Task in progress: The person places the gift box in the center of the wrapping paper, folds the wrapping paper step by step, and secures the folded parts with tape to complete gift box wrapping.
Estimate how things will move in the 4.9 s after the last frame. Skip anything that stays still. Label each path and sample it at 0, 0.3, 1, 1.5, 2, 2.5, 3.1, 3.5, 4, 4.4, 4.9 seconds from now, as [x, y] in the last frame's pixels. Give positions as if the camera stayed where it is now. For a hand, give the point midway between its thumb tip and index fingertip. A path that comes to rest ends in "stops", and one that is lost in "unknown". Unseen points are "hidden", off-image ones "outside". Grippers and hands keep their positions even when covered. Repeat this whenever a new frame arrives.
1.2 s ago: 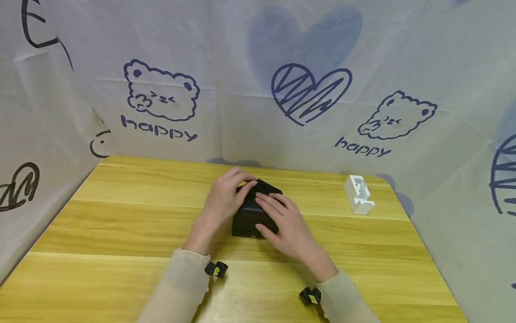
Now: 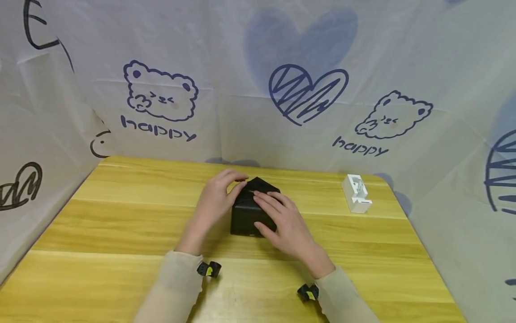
left hand: [247, 180] [246, 187] [247, 197] [246, 200] [247, 201] [246, 201] stops
right hand: [253, 208] [254, 207] [265, 205] [263, 201] [260, 205] [259, 206] [258, 206] [270, 196] [336, 182] [358, 191] [357, 194]

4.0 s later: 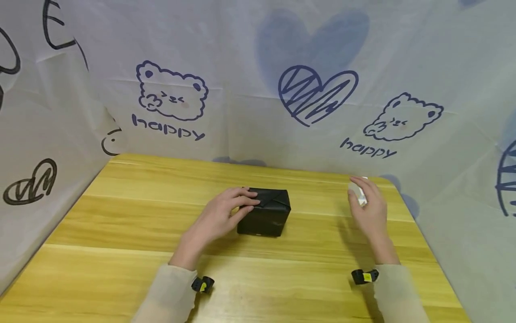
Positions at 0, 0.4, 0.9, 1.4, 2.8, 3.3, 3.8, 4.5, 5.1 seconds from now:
right hand: [344, 183] [365, 193] [364, 196] [364, 197] [365, 197] [366, 197] [366, 201] [369, 204] [364, 211]

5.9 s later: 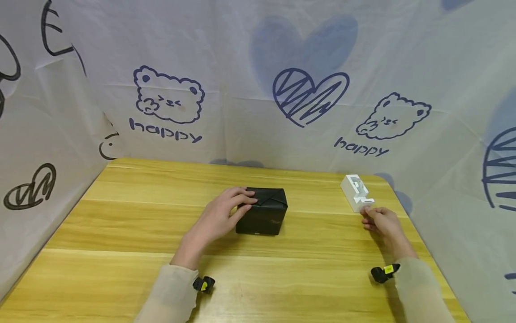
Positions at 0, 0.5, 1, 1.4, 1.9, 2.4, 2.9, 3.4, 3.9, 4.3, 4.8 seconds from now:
strip of clear tape: hidden hidden [332, 203] [301, 202] [269, 202] [264, 203] [264, 204] [264, 206] stops
right hand: [358, 207] [355, 208] [326, 203] [298, 205] [270, 207] [263, 208] [263, 209] [264, 209] [264, 212] [269, 215] [273, 217]

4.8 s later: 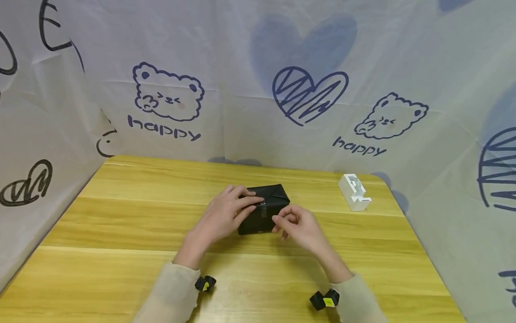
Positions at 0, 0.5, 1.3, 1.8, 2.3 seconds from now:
gift box wrapped in black paper: [263, 209] [261, 210] [262, 209] [263, 210] [262, 197]
left hand: [257, 202] [256, 202] [254, 199] [243, 189] [243, 190]
right hand: [272, 216] [262, 198] [262, 199] [281, 188] [278, 189]

